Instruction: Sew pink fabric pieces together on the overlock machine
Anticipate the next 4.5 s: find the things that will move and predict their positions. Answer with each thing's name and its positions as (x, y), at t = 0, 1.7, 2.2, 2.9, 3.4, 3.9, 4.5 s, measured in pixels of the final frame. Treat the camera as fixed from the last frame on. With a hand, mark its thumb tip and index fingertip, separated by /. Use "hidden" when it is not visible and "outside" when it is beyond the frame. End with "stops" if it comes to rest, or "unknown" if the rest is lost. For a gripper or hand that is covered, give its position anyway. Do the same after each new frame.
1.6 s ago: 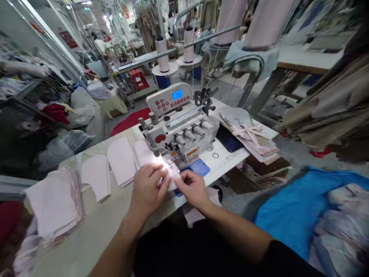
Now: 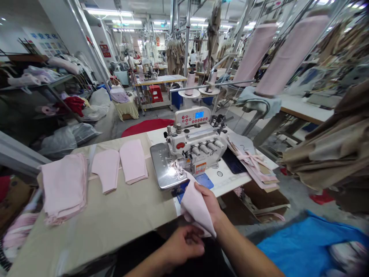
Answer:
pink sewn fabric piece: (195, 205) (206, 188) (199, 192) (151, 241) (157, 245) (184, 226) (206, 223)
left hand: (205, 251)/(205, 236) (181, 188)/(169, 176) (172, 193)/(169, 184) (92, 269)/outside (105, 269)/(91, 276) (142, 239)/(136, 243) (185, 228)/(185, 222)
right hand: (194, 184)/(187, 193) (238, 171)/(231, 172) (234, 177)/(228, 175) unknown

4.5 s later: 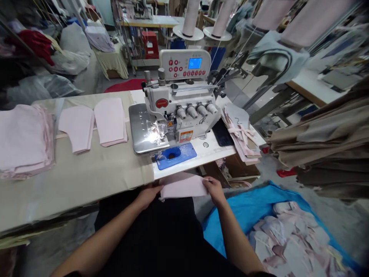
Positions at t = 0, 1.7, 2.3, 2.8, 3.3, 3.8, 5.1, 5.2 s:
pink sewn fabric piece: (183, 185) hidden (174, 183) stops
pink tapered fabric panel: (77, 127) (75, 123) (80, 158) (95, 181) (93, 182) hidden (51, 198) (51, 198)
pink rounded fabric panel: (111, 120) (111, 120) (111, 120) (111, 120) (111, 118) (92, 178) (103, 183) (104, 182)
left hand: (163, 188)/(164, 184) (65, 132)/(73, 131) (7, 182)/(17, 170) (54, 181)/(65, 173) (114, 136)/(114, 136) (63, 213)/(82, 209) (105, 160)/(97, 158) (104, 156)/(99, 159)
right hand: (203, 181)/(203, 183) (130, 194)/(117, 195) (102, 153)/(94, 154) (107, 193)/(112, 186) (114, 189)/(116, 186) (115, 184)/(103, 168) (114, 164)/(119, 159) (116, 164)/(121, 160)

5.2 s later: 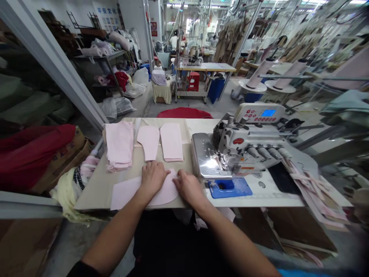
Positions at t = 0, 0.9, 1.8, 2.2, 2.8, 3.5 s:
pink tapered fabric panel: (125, 193) (208, 184) (220, 176) (221, 187) (214, 175) (213, 178)
pink rounded fabric panel: (160, 192) (212, 181) (221, 174) (221, 184) (216, 174) (216, 177)
left hand: (169, 170)/(163, 171) (214, 157)/(214, 160) (214, 165)/(225, 166) (228, 173)/(231, 177) (212, 180)/(207, 175) (232, 204)/(223, 190)
right hand: (176, 180)/(179, 176) (221, 183)/(215, 187) (214, 183)/(211, 184) (229, 182)/(225, 185) (233, 194)/(228, 198) (235, 194)/(230, 198)

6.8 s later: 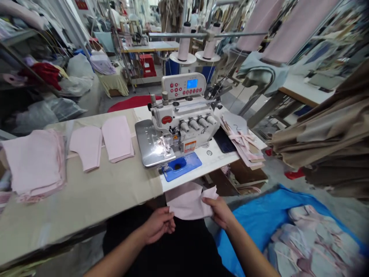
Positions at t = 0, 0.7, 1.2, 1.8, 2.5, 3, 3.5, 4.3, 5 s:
pink rounded fabric panel: (189, 202) (189, 197) (179, 197) stops
pink tapered fabric panel: (86, 145) (86, 145) (86, 145) (84, 146) (93, 184) (100, 203) (100, 201) (100, 219) (47, 230)
pink rounded fabric panel: (118, 138) (118, 138) (118, 138) (118, 138) (118, 138) (118, 138) (118, 136) (100, 201) (109, 198)
left hand: (176, 212)/(175, 217) (172, 195)/(172, 194) (144, 206)/(146, 207) (77, 155)/(83, 155) (33, 223)/(52, 207) (98, 169)/(102, 167) (116, 141)/(117, 143) (62, 210)/(69, 205) (82, 197)/(89, 187)
right hand: (202, 198)/(202, 192) (202, 189)/(202, 187) (183, 198)/(179, 197) (148, 204)/(141, 205) (116, 180)/(111, 185) (118, 209)/(128, 202) (125, 202)/(124, 200) (118, 187)/(114, 176) (128, 182)/(126, 176)

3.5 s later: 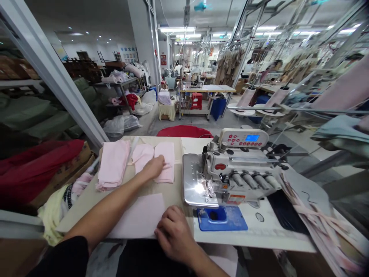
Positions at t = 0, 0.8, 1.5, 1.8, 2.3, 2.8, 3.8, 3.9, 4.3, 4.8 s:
pink tapered fabric panel: (140, 216) (132, 233) (100, 219) (103, 219) (154, 214) (193, 214) (197, 209) (198, 213) (197, 201) (194, 200)
pink rounded fabric panel: (165, 159) (137, 214) (143, 216) (145, 221) (160, 210) (197, 210) (200, 201) (201, 204) (198, 199) (195, 199)
left hand: (165, 165)/(164, 166) (115, 209)/(119, 206) (129, 205)/(135, 198) (156, 194)/(151, 194) (169, 189)/(166, 187) (199, 184)/(199, 187) (207, 202)/(212, 207) (210, 204)/(213, 208) (192, 204)/(187, 193) (209, 226)/(206, 203)
right hand: (159, 231)/(159, 229) (156, 210)/(155, 197) (163, 208)/(163, 200) (163, 207)/(163, 198) (173, 213)/(172, 218) (201, 214)/(198, 211) (205, 213)/(204, 213) (210, 213)/(208, 213) (217, 214)/(214, 215) (217, 213)/(213, 217)

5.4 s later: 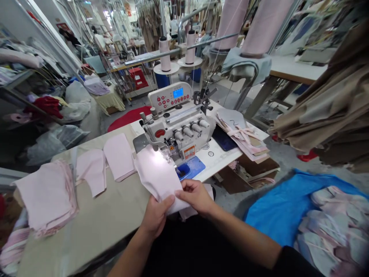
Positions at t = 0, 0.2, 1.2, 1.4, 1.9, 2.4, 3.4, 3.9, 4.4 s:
pink tapered fabric panel: (158, 176) (157, 176) (157, 175) (156, 176) (156, 175) (147, 156) (146, 156) (176, 193) (193, 207)
pink rounded fabric panel: (159, 175) (158, 174) (158, 173) (157, 174) (157, 173) (148, 155) (147, 156) (177, 192) (193, 206)
left hand: (174, 196)/(172, 185) (173, 194)/(172, 186) (176, 200)/(171, 185) (176, 201)/(172, 184) (178, 204)/(176, 193) (169, 179)/(171, 175) (145, 155)/(146, 150) (194, 238)/(202, 229) (185, 218)/(187, 207)
right hand: (175, 194)/(181, 194) (173, 194)/(182, 194) (178, 190)/(181, 197) (178, 190)/(182, 196) (175, 186)/(180, 192) (172, 173)/(176, 180) (170, 177)/(176, 185) (177, 172)/(174, 178) (199, 197)/(193, 190)

